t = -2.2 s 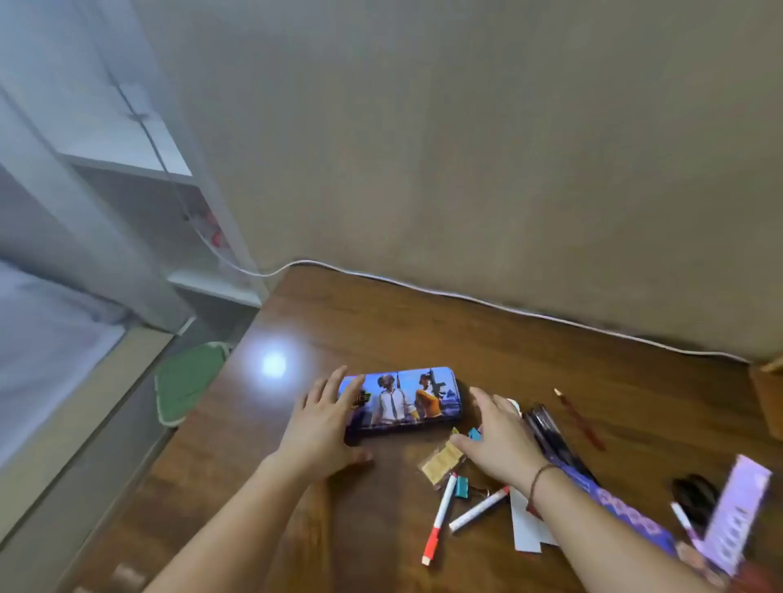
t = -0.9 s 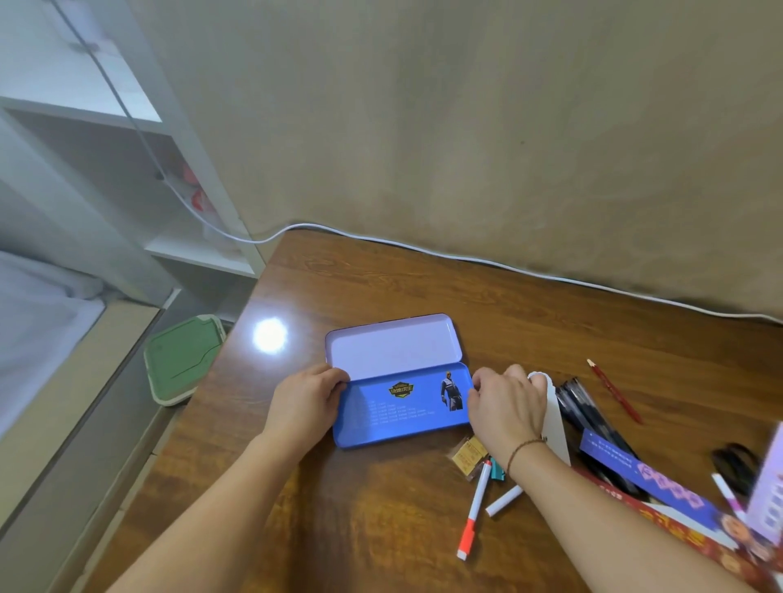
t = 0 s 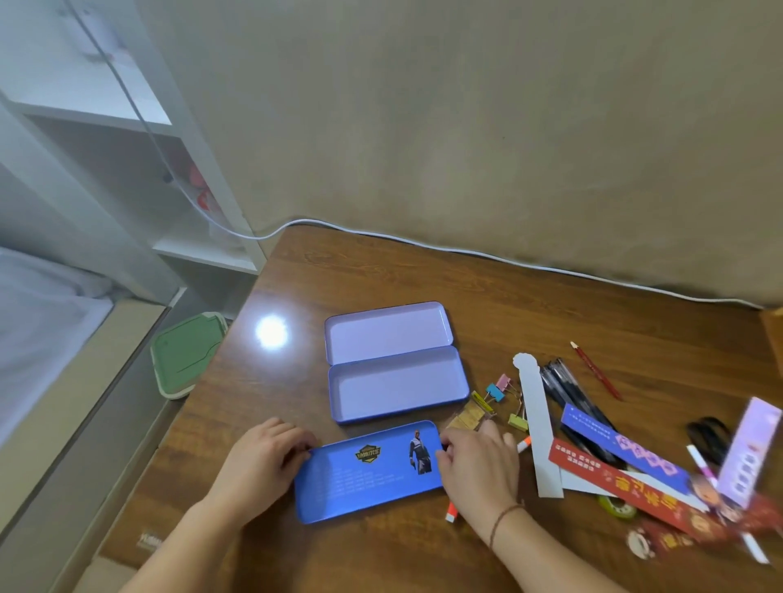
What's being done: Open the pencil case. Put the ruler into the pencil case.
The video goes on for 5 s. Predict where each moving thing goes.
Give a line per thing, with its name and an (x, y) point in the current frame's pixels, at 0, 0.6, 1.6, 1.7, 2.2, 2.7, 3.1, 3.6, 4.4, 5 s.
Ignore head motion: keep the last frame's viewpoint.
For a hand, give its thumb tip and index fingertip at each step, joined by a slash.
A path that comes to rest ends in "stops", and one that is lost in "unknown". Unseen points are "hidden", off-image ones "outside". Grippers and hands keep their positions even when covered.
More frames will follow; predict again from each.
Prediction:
lilac paper ruler: (748, 459) (760, 456) (728, 442) (754, 451) (668, 471) (603, 458) (603, 456) (599, 466) (591, 484) (534, 474)
dark red paper ruler: (700, 528) (700, 528) (700, 528) (700, 528) (700, 528) (771, 537) (588, 463) (564, 473) (588, 475) hidden
bright red paper ruler: (636, 493) (636, 493) (636, 493) (636, 493) (636, 493) (636, 493) (636, 493) (618, 501) (612, 503) (546, 471)
blue paper ruler with pink diamonds: (636, 455) (636, 455) (636, 455) (636, 455) (636, 455) (636, 455) (636, 455) (636, 455) (640, 459) (649, 414)
left hand: (301, 463)/(310, 453) (520, 419)/(526, 404) (700, 508)/(701, 472) (730, 506)/(749, 445) (721, 476)/(734, 488) (615, 429)/(630, 435) (638, 458)/(646, 460) (612, 467)/(607, 461) (633, 490)/(627, 477) (563, 447)/(562, 450)
right hand: (434, 440)/(437, 431) (734, 492)/(728, 500) outside outside outside outside (680, 542)/(680, 542) (704, 525)/(705, 536) (702, 438)/(693, 441) (714, 434)/(723, 440)

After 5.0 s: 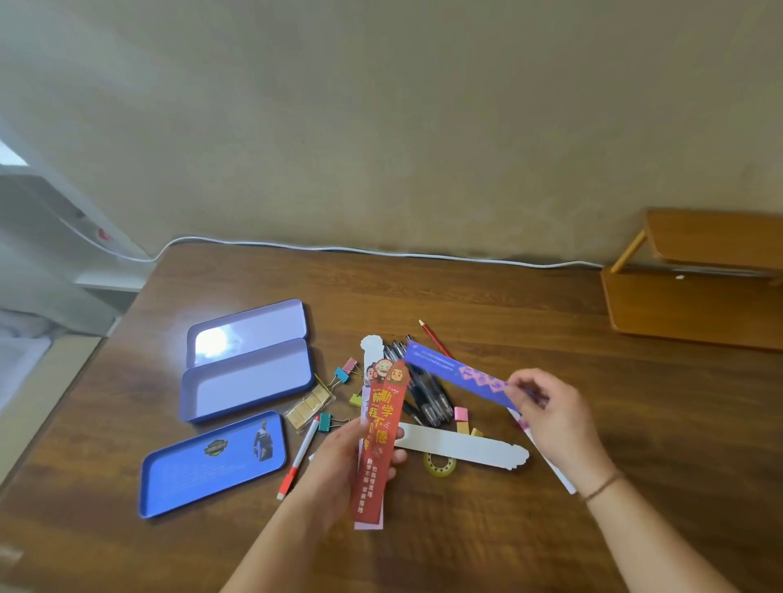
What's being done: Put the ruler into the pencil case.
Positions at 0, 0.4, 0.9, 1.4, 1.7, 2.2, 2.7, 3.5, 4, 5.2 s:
bright red paper ruler: (380, 443) (356, 445) (291, 431) (277, 428) (281, 426) hidden hidden hidden hidden hidden
blue paper ruler with pink diamonds: (471, 378) (370, 446) (321, 442) (310, 436) (319, 432) (318, 406) hidden hidden hidden hidden
orange paper ruler with white back: (462, 446) (462, 446) (462, 446) (451, 445) (385, 426) (293, 446) (286, 445) (274, 451) hidden hidden
teal paper ruler with white back: (369, 389) (369, 389) (369, 389) (369, 389) (369, 389) (369, 389) (373, 395) (275, 437) (271, 478) (235, 399)
left hand: (371, 417)/(386, 421) (354, 426)/(373, 437) (319, 444)/(330, 420) (305, 439)/(317, 413) (296, 411)/(325, 425) (289, 438)/(311, 427) (284, 442)/(294, 421) (269, 420)/(307, 433) (280, 434)/(300, 459) (218, 393)/(201, 402)
right hand: (504, 387)/(504, 391) (381, 406)/(387, 389) (373, 390)/(387, 362) (411, 445)/(411, 423) (382, 460)/(360, 456) (295, 434)/(296, 429) (364, 417)/(368, 425) (235, 430)/(268, 437) (285, 417)/(291, 380) (258, 418)/(262, 405)

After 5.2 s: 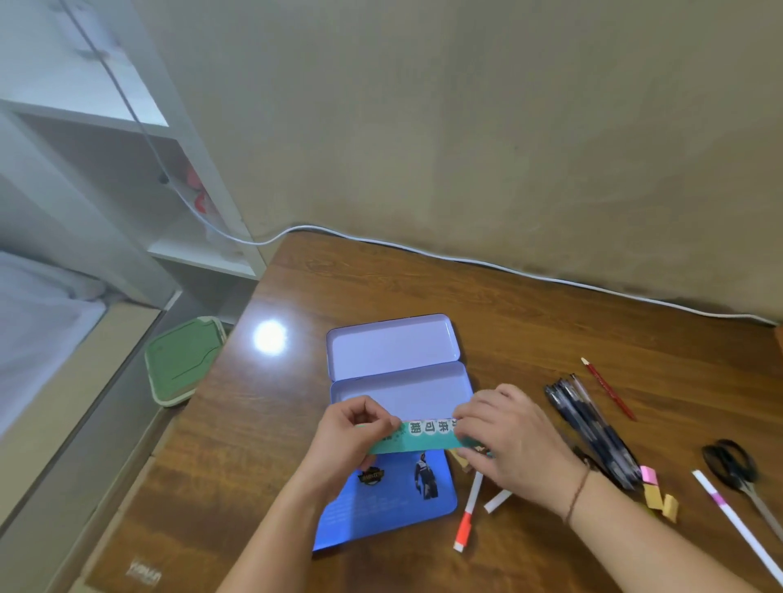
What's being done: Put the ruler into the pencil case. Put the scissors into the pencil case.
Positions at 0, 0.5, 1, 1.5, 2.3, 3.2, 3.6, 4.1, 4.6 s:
teal paper ruler with white back: (422, 432) (400, 394) (401, 393) (422, 401) stops
black-handled scissors: (749, 488) (749, 488) (749, 488) (749, 488) (681, 411) (397, 419) (393, 423) (401, 421) (401, 421)
white marker with orange band: (502, 498) (502, 498) (502, 498) (502, 498) (502, 498) (502, 498) (502, 498) (502, 498) outside
left hand: (396, 420)/(386, 431) (364, 413)/(343, 367) (379, 445)/(357, 372) (390, 453)/(367, 373) (396, 455)/(366, 367) (392, 450)/(368, 377) (382, 430)/(381, 400) (378, 416)/(379, 399) (459, 440)/(463, 428)
right hand: (457, 460)/(460, 445) (431, 393)/(430, 390) (420, 395)/(429, 390) (565, 419)/(569, 411) (696, 442)/(690, 426) (412, 415)/(414, 410) (393, 469)/(400, 426) outside/(656, 570) outside

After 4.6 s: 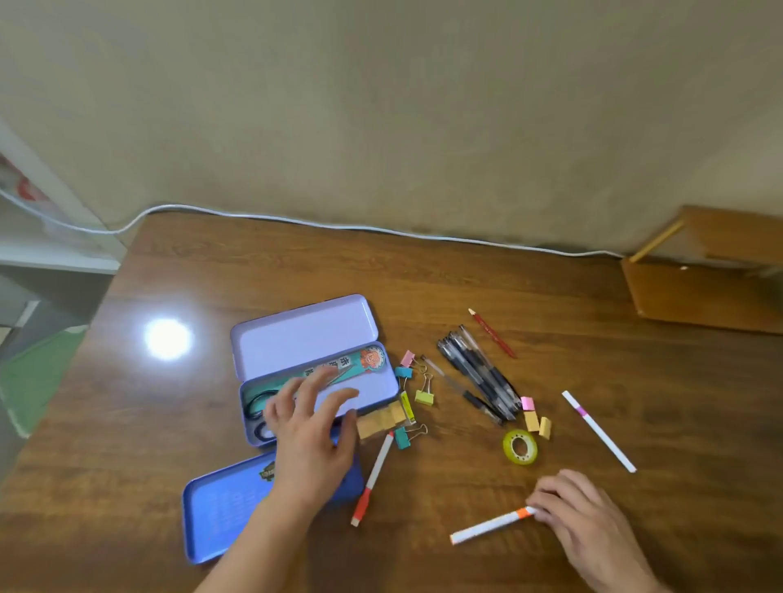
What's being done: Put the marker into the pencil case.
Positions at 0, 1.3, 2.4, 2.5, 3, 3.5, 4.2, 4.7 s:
white marker with orange band: (497, 523) (306, 372) (298, 373) stops
white marker with pink band: (599, 430) (599, 430) (587, 424) (576, 403) (300, 367) (275, 360) (281, 350) (281, 350)
white marker with red cap: (373, 478) (373, 478) (373, 478) (373, 478) (373, 478) (373, 478) (370, 494) (331, 378)
left hand: (349, 410)/(353, 397) (264, 383)/(262, 372) (263, 379)/(263, 372) (263, 378)/(264, 373) (265, 375)/(264, 372) (280, 379)/(273, 369) stops
right hand: (541, 503)/(528, 508) (332, 381)/(329, 377) (599, 440)/(604, 442) (586, 414)/(589, 415) (339, 372)/(333, 369) (320, 369)/(319, 364) (390, 483)/(371, 482) (354, 375)/(340, 373)

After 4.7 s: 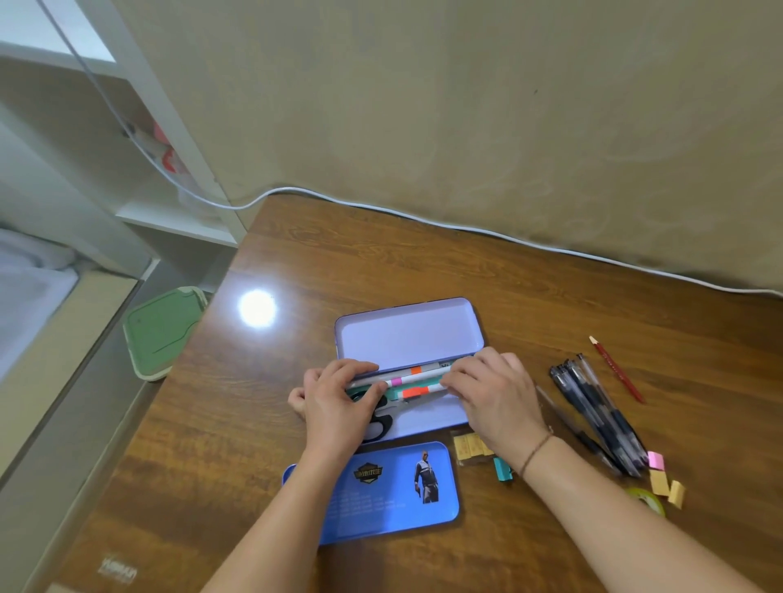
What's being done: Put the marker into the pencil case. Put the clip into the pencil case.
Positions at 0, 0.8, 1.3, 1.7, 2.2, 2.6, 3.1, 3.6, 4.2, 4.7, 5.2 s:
yellow binder clip: (534, 428) (534, 428) (534, 428) (534, 428) (540, 438) (501, 375) (477, 375) stops
light blue binder clip: (516, 397) (516, 397) (516, 397) (516, 397) (516, 397) (516, 397) (516, 397) (516, 397) (538, 402) (488, 412) (489, 416)
left hand: (383, 379)/(378, 369) (386, 383)/(380, 370) (396, 390)/(376, 360) (449, 431)/(429, 360) (450, 435)/(447, 374) (449, 426)/(439, 377) stops
right hand: (458, 390)/(444, 384) (431, 385)/(428, 383) (452, 398)/(440, 392) (595, 462)/(592, 444) (538, 454)/(541, 441) (512, 369)/(499, 366) (483, 370)/(491, 365) (531, 384)/(518, 371) (533, 409)/(541, 407) (476, 413)/(477, 408) (478, 420)/(490, 419)

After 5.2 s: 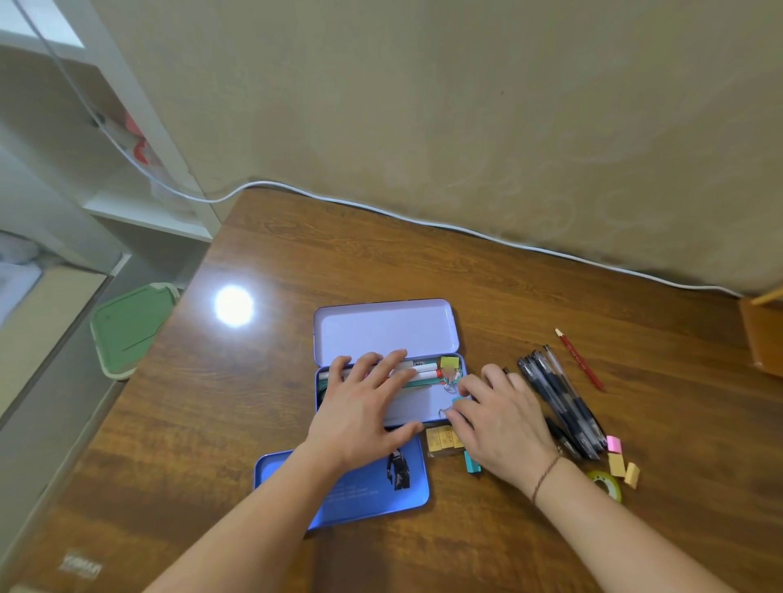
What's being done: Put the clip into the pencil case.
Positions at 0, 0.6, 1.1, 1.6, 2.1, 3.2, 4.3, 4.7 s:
pink binder clip: hidden hidden (505, 371) (439, 388) stops
teal binder clip: (472, 462) (472, 462) (472, 462) (472, 462) (472, 462) (458, 473) (459, 401) (455, 394)
left hand: (421, 420)/(412, 371) (421, 420)/(412, 371) (420, 420)/(413, 369) (419, 421)/(411, 369) (420, 419)/(434, 382) (418, 419)/(427, 383) (418, 428)/(431, 389) (419, 432)/(432, 387)
right hand: (448, 408)/(460, 408) (472, 401)/(474, 400) (506, 380)/(500, 360) (429, 390)/(442, 395) (511, 374)/(505, 373) (454, 496)/(466, 469) (440, 397)/(449, 387) (446, 395)/(458, 383)

